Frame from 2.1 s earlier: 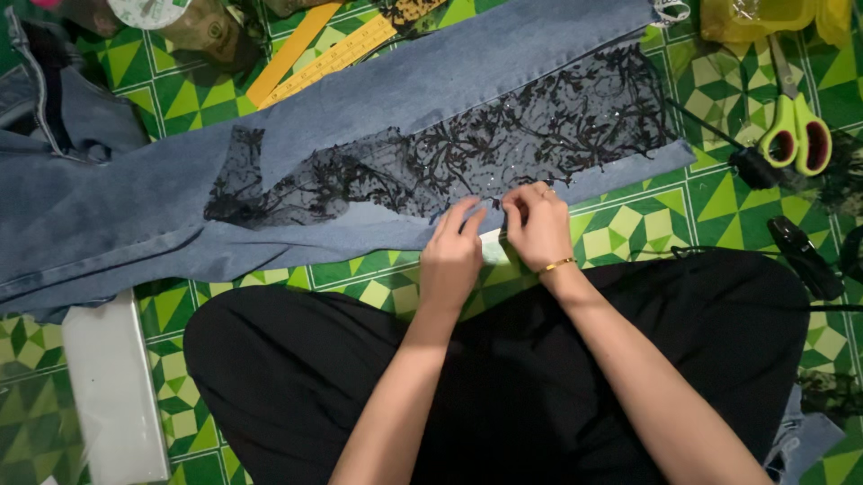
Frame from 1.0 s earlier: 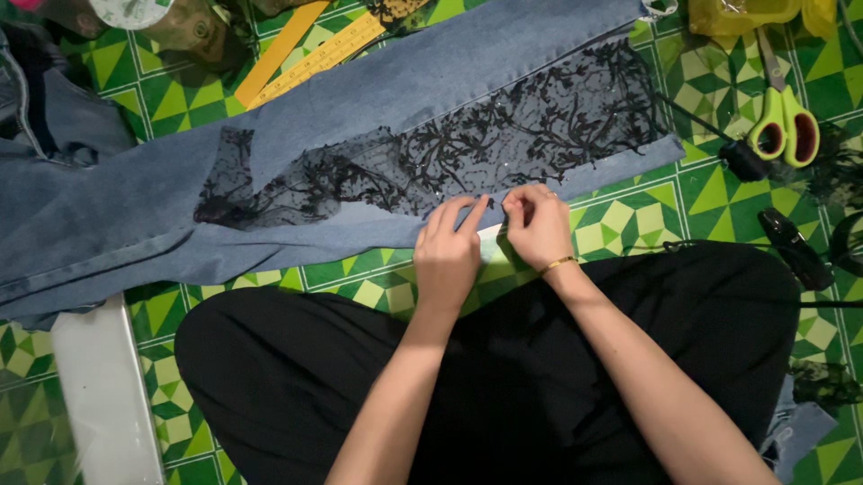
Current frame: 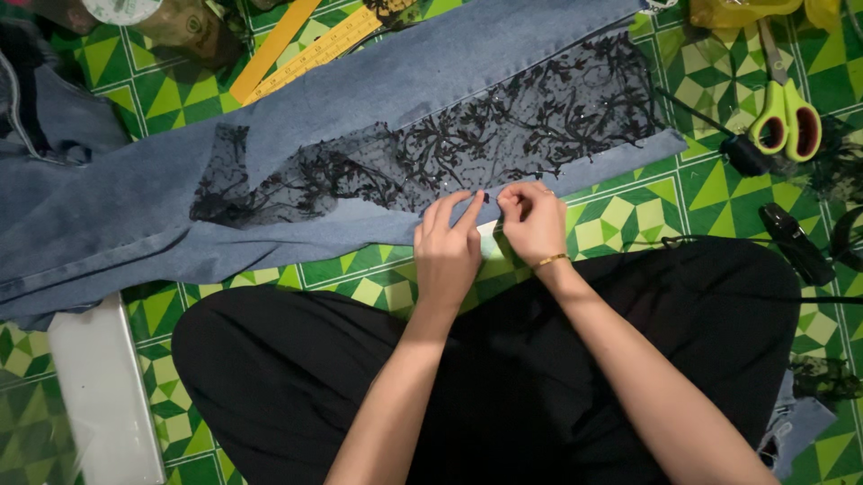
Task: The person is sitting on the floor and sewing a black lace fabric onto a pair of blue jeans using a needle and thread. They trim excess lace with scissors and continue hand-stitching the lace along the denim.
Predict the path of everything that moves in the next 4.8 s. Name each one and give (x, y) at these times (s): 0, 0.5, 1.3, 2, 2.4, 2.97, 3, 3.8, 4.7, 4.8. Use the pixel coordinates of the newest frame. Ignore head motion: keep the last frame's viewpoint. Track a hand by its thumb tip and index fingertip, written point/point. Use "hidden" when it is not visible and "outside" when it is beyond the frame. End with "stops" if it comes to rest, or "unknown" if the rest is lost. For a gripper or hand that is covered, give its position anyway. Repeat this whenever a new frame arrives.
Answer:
blue jeans: (275, 144) (275, 144) (271, 144) (277, 139) (272, 141) (275, 141) (274, 141) (285, 155) (285, 166) (287, 168)
left hand: (470, 226)/(479, 194) (472, 228)/(478, 190) (459, 206)/(463, 199) (454, 198)/(448, 196) (433, 205)/(416, 191) (427, 209)/(409, 205) (426, 210)/(408, 206) (331, 264)/(310, 236) outside outside
right hand: (504, 199)/(505, 198) (502, 199)/(504, 196) (493, 199)/(498, 191) (530, 190)/(526, 183) (552, 181)/(556, 165) (555, 181)/(562, 164) (556, 180)/(563, 163) (556, 171)/(573, 137) (561, 179)/(581, 141) (565, 178)/(586, 143)

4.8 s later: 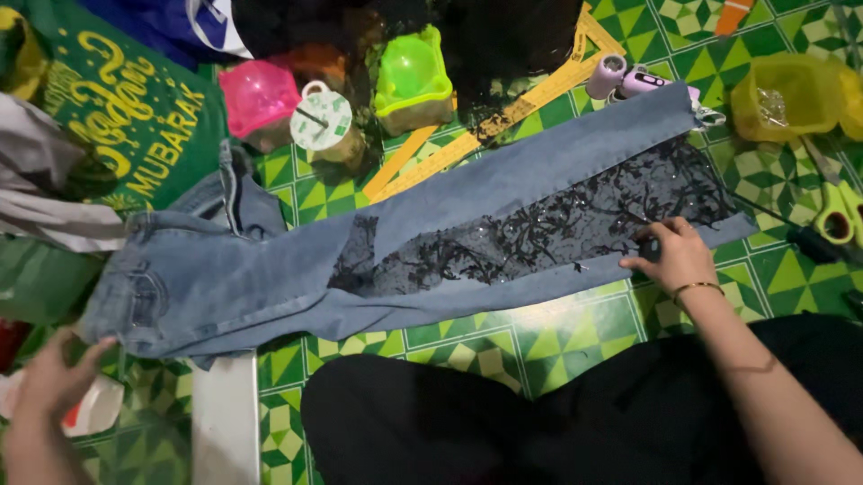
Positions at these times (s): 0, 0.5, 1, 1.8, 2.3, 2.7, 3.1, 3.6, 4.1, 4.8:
black lace panel: (534, 233) (544, 220) (542, 225) (538, 215) (538, 215) (541, 222) stops
left hand: (110, 338)/(77, 329) (70, 302)/(56, 314) (89, 325)/(75, 329) (177, 283)/(158, 263) (347, 317)/(337, 264) (399, 284)/(398, 263) (466, 290)/(464, 258) (478, 288)/(467, 278) (505, 277)/(496, 260) (537, 272)/(525, 257)
right hand: (625, 265)/(643, 236) (625, 259)/(645, 229) (625, 259)/(644, 230) (763, 191)/(764, 186) (732, 182)/(765, 180) (705, 175)/(717, 165) (593, 225)/(613, 187) stops

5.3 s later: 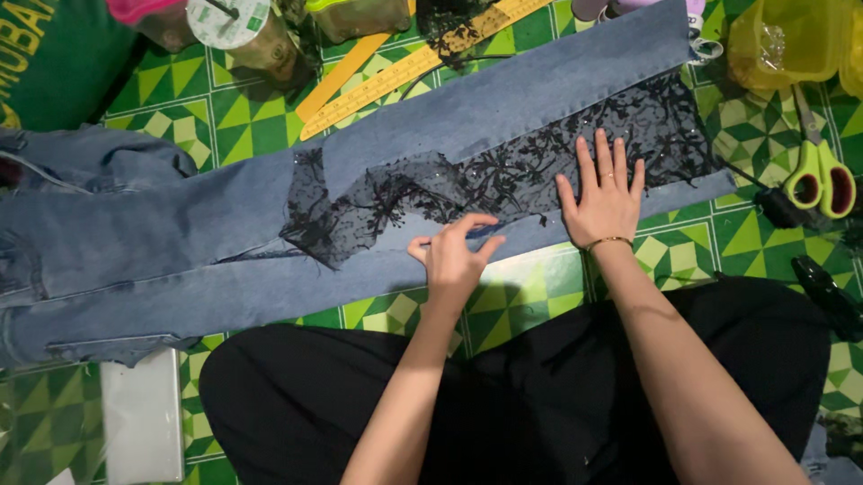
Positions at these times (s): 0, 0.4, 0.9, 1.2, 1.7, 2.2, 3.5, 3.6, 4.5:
left hand: (504, 239)/(493, 225) (501, 234)/(486, 234) (496, 255)/(491, 246) (492, 258)/(484, 249) (440, 222)/(453, 205) (423, 237)/(436, 225) (411, 244)/(439, 222) (408, 241)/(435, 215) (427, 263)/(430, 256)
right hand: (560, 180)/(581, 138) (560, 180)/(581, 139) (572, 186)/(568, 177) (508, 256)/(502, 247) (510, 256)/(502, 246) (509, 256)/(500, 246) (505, 256)/(501, 248) (506, 257)/(500, 250) (454, 227)/(458, 223)

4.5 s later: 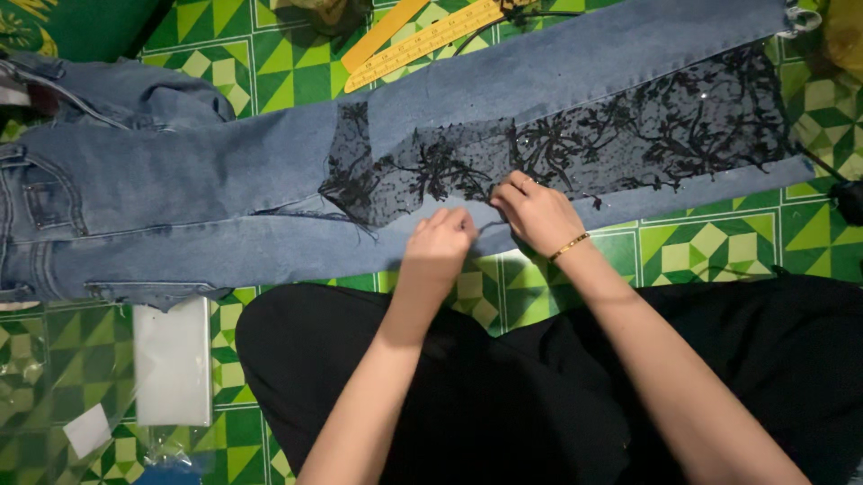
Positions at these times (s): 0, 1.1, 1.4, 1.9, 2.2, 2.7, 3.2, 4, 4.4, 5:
black lace panel: (560, 151) (553, 149) (555, 150) (561, 146) (528, 143) (567, 147) (558, 144) stops
green-handled scissors: outside outside outside outside outside outside outside (649, 255) (643, 253) (655, 252)
left hand: (463, 237)/(467, 229) (474, 201)/(469, 179) (480, 200)/(465, 177) (479, 197)/(466, 170) (458, 199)/(444, 171) (477, 198)/(469, 174) (477, 194)/(467, 168) (492, 200)/(474, 165) stops
right hand: (495, 201)/(499, 197) (668, 150)/(667, 143) outside outside outside outside outside/(860, 182) (637, 233)/(645, 218) stops

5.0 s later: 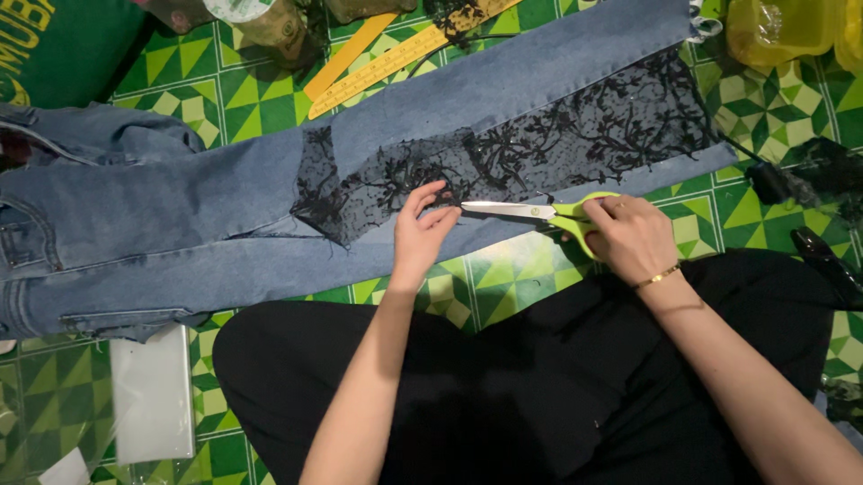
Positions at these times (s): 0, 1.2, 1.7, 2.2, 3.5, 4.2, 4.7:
green-handled scissors: (556, 214) (573, 219) (569, 220) (565, 223) (561, 220) stops

